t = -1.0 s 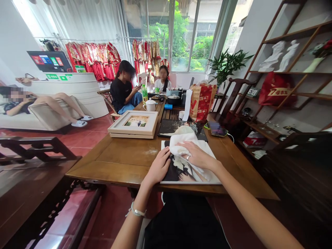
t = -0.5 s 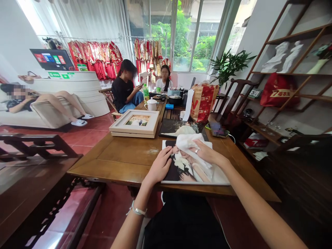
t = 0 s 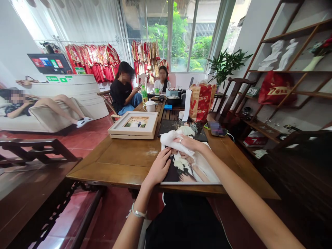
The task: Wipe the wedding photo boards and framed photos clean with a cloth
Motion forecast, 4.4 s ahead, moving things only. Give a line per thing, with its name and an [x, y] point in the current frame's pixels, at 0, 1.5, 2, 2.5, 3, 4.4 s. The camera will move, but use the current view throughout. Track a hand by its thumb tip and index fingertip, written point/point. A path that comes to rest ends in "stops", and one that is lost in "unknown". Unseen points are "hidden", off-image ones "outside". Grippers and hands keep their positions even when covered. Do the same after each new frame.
white cloth: [175, 142] [199, 147] [210, 154] [207, 148] [192, 173] [201, 140]
right hand: [174, 139]/[173, 144] [197, 161]/[186, 148] [209, 164]/[200, 151] [205, 160]/[196, 149] [195, 195]/[177, 168] [197, 148]/[191, 139]

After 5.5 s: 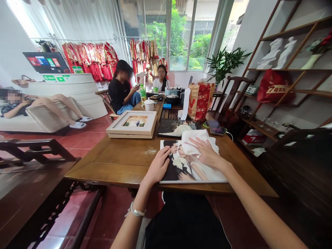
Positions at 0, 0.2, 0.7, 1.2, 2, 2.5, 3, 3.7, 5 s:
white cloth: [198, 143] [199, 164] [202, 143] [201, 175] [191, 164] [193, 158] [176, 142] [207, 173] [205, 168]
right hand: [194, 154]/[186, 144] [202, 182]/[185, 164] [199, 154]/[192, 144] [205, 197]/[183, 175] [189, 185]/[174, 162] [185, 159]/[181, 151] [174, 141]/[172, 144] [204, 189]/[193, 168] [204, 190]/[194, 168]

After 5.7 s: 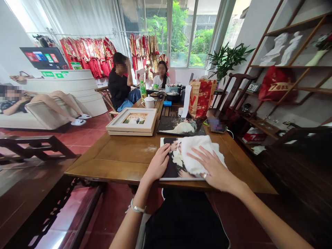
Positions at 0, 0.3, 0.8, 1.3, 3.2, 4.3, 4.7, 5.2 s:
white cloth: [199, 154] [203, 164] [193, 143] [195, 159] [201, 136] [191, 169] [223, 158] [239, 165]
wedding photo board: [191, 160] [191, 160] [191, 160] [191, 160] [191, 160] [192, 159] [181, 162] [161, 156]
left hand: [168, 156]/[173, 147] [168, 156]/[173, 147] [168, 156]/[173, 147] [168, 156]/[173, 147] [168, 156]/[173, 147] [162, 147]/[155, 141] [159, 151]/[149, 141] [140, 133]/[137, 129]
right hand: [204, 172]/[187, 155] [209, 184]/[189, 164] [192, 156]/[181, 143] [198, 176]/[180, 158] [201, 142]/[197, 135] [196, 188]/[180, 173] [228, 179]/[219, 164] [171, 173]/[160, 154]

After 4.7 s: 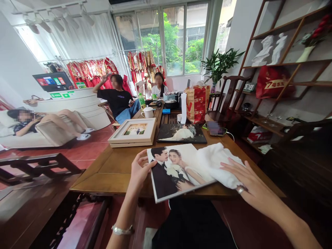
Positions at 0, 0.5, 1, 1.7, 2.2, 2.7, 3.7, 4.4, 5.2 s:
white cloth: [220, 163] [226, 170] [226, 170] [226, 170] [233, 157] [224, 172] [222, 164] [215, 150] [212, 163]
wedding photo board: [179, 170] [156, 167] [183, 157] [155, 175] [172, 170] [179, 168] [189, 165] stops
left hand: [158, 161]/[148, 151] [136, 145]/[134, 142] [149, 164]/[136, 160] [137, 175]/[133, 172] [152, 168]/[150, 165] unknown
right hand: [230, 185]/[219, 169] [169, 182]/[157, 164] [201, 153]/[198, 148] [230, 193]/[227, 173] [238, 164]/[237, 152] [232, 162]/[224, 164] [226, 178]/[206, 161] [221, 159]/[215, 143] [217, 176]/[199, 159]

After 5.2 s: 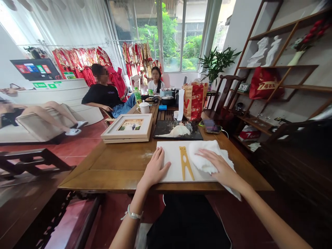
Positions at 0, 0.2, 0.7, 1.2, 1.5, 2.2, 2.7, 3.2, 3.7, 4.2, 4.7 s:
white cloth: [212, 159] [203, 145] [212, 163] [197, 161] [202, 161] [189, 173] [187, 174] [168, 142] [197, 143] [208, 166] [200, 147]
left hand: [170, 162]/[165, 150] [169, 162]/[166, 150] [162, 158]/[166, 151] [162, 158]/[166, 151] [161, 158]/[166, 151] [161, 157]/[166, 151] [163, 159]/[167, 152] [165, 159]/[168, 156] [164, 160]/[167, 151] stops
right hand: [213, 172]/[196, 155] [201, 156]/[189, 142] [218, 184]/[195, 163] [202, 180]/[179, 162] [208, 180]/[185, 161] [184, 194]/[168, 170] [184, 196]/[167, 172] [166, 151]/[157, 144] [200, 155]/[188, 144] [215, 184]/[197, 164] [205, 162]/[189, 147]

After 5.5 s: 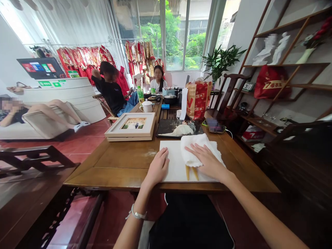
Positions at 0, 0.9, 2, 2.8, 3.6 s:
white cloth: [199, 151] [199, 158] [187, 151] [189, 165] [186, 151]
right hand: [202, 166]/[186, 149] [203, 177]/[182, 157] [193, 167]/[178, 151] [187, 186]/[173, 164] [186, 162]/[177, 152]

